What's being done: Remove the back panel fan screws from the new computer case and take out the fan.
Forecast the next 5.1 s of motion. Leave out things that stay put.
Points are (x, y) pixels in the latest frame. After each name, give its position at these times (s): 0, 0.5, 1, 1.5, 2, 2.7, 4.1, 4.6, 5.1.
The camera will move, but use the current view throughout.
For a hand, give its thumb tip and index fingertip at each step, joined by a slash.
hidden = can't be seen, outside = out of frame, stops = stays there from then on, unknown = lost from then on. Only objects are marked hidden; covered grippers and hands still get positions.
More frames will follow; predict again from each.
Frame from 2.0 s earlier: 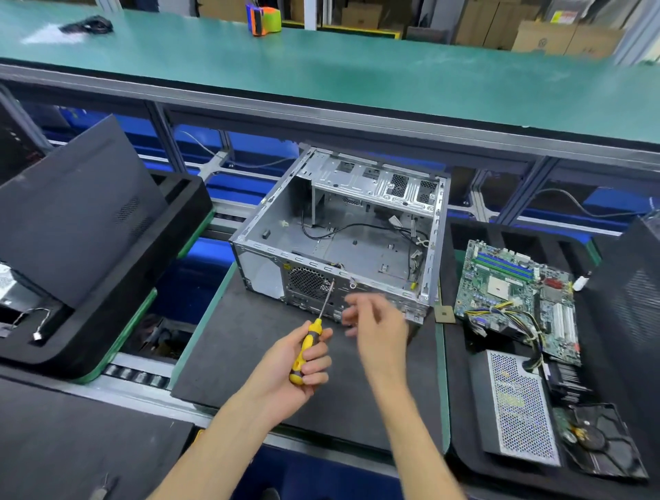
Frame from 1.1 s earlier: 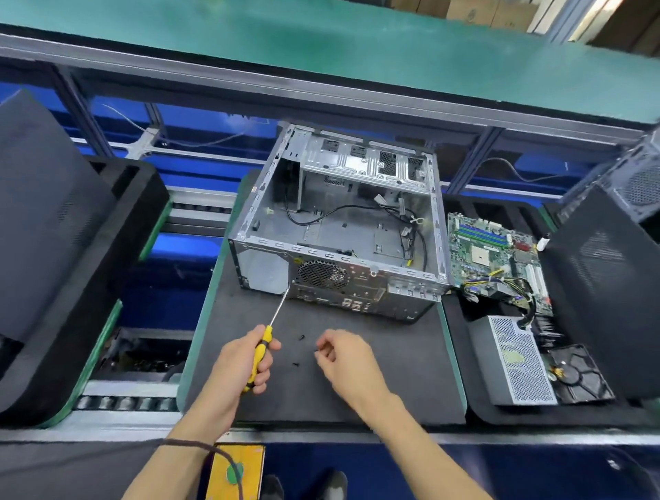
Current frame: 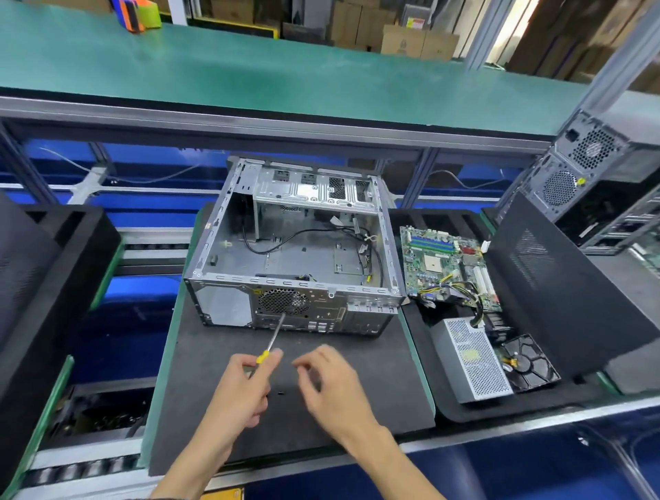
yellow and black screwdriver: (263, 358) (280, 368) (289, 369) (290, 370) (295, 366) stops
left hand: (275, 352)/(266, 364) (288, 363)/(283, 377) (298, 363)/(294, 378) (297, 365)/(294, 378) (303, 366)/(297, 377) (308, 373)/(295, 388) (293, 356)/(298, 376) (295, 353)/(298, 377) (310, 361)/(297, 374)
right hand: (300, 368)/(294, 361) (284, 279)/(312, 298) (284, 292)/(323, 287) stops

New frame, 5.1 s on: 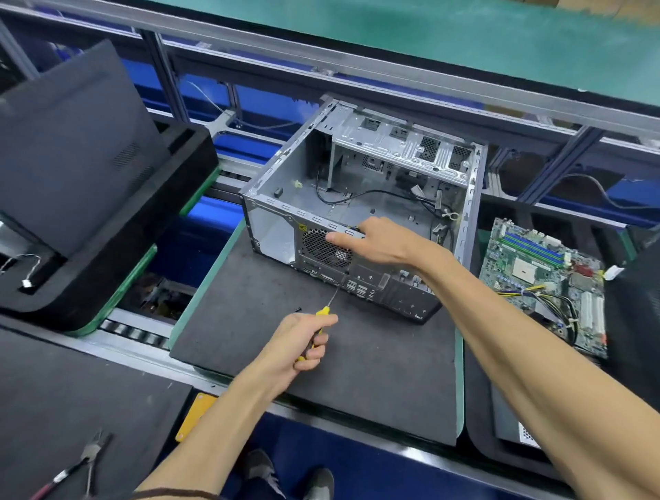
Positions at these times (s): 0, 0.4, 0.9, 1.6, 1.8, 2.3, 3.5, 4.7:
left hand: (334, 315)/(317, 323) (319, 311)/(304, 317) (323, 308)/(329, 319) (324, 315)/(318, 302) (329, 313)/(337, 316) (327, 316)/(313, 326) (324, 318)/(312, 319) (322, 307)/(332, 318)
right hand: (325, 234)/(368, 244) (327, 235)/(369, 244) (328, 235)/(368, 245) (326, 234)/(371, 243) (327, 236)/(369, 246) (326, 235)/(372, 239) (332, 247)/(366, 249) (330, 247)/(362, 247)

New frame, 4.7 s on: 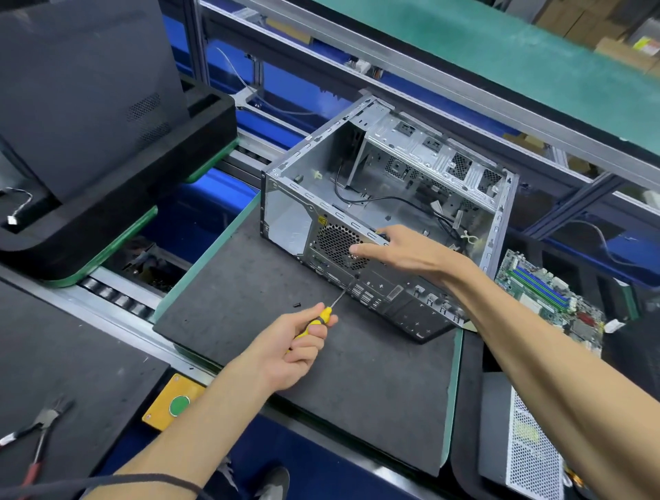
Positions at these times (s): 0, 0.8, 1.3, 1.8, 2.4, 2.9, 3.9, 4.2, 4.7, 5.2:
left hand: (327, 308)/(336, 321) (329, 307)/(311, 309) (334, 309)/(327, 314) (323, 334)/(318, 320) (322, 306)/(332, 311) (326, 316)/(306, 320) (330, 312)/(309, 312) (330, 318)/(310, 324) (327, 312)/(329, 329) (329, 309)/(323, 336)

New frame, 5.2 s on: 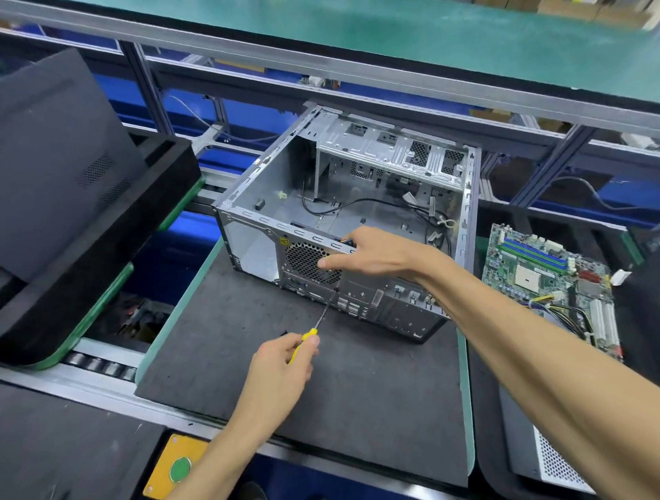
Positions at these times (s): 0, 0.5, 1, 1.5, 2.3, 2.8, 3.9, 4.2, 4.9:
yellow and black screwdriver: (307, 337) (310, 338) (308, 345) (306, 338) (308, 352) (323, 359) (345, 360) (345, 360) (318, 317)
left hand: (311, 332)/(311, 361) (315, 336)/(316, 347) (308, 329)/(320, 347) (313, 335)/(308, 339) (318, 331)/(316, 342) (329, 361)/(322, 362) (328, 287)/(334, 293) (345, 332)/(339, 332) (319, 316)/(324, 327)
right hand: (317, 258)/(356, 258) (320, 260)/(359, 257) (320, 263)/(358, 258) (317, 263)/(349, 262) (318, 263)/(354, 260) (318, 263)/(359, 258) (319, 261)/(343, 266) (320, 261)/(354, 262) (317, 263)/(358, 260)

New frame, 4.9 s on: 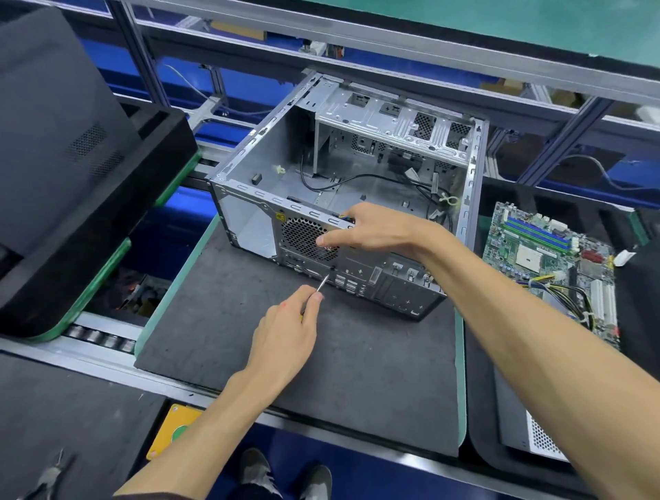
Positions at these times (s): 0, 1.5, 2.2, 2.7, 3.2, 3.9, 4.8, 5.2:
yellow and black screwdriver: (315, 294) (315, 334) (305, 329) (297, 326) (296, 323) (342, 342) stops
small black case fan: (310, 233) (311, 233) (311, 233) (311, 233) (311, 233) (311, 233) (357, 216) (357, 216)
left hand: (316, 292)/(321, 304) (340, 320)/(325, 319) (325, 319)/(322, 323) (320, 315)/(315, 319) (325, 306)/(317, 308) (358, 334)/(347, 324) (297, 258)/(300, 254) (279, 290)/(287, 283)
right hand: (314, 239)/(356, 237) (314, 236)/(347, 240) (315, 237)/(350, 239) (314, 237)/(353, 236) (313, 237)/(350, 240) (316, 237)/(355, 236) (383, 202)/(361, 234) (326, 299)/(312, 295)

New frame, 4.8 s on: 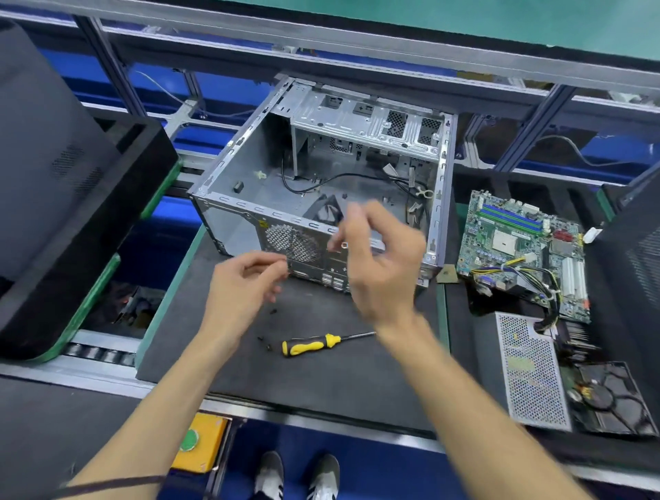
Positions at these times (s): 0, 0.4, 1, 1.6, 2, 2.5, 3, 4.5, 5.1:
small black screw: hidden (319, 318) hidden hidden (303, 320) hidden hidden hidden hidden
left hand: (283, 263)/(285, 260) (269, 294)/(276, 287) (290, 297)/(297, 288) (275, 292)/(288, 282) (267, 345)/(274, 344) (332, 279)/(349, 283) (450, 297)/(460, 296) (504, 284)/(513, 284) (331, 197)/(329, 172)
right hand: (354, 209)/(338, 239) (315, 298)/(301, 296) (296, 292)/(286, 284) (298, 294)/(278, 286) (310, 305)/(305, 305) (382, 297)/(378, 315) (434, 294)/(430, 312) (563, 271)/(562, 277) (427, 192)/(445, 181)

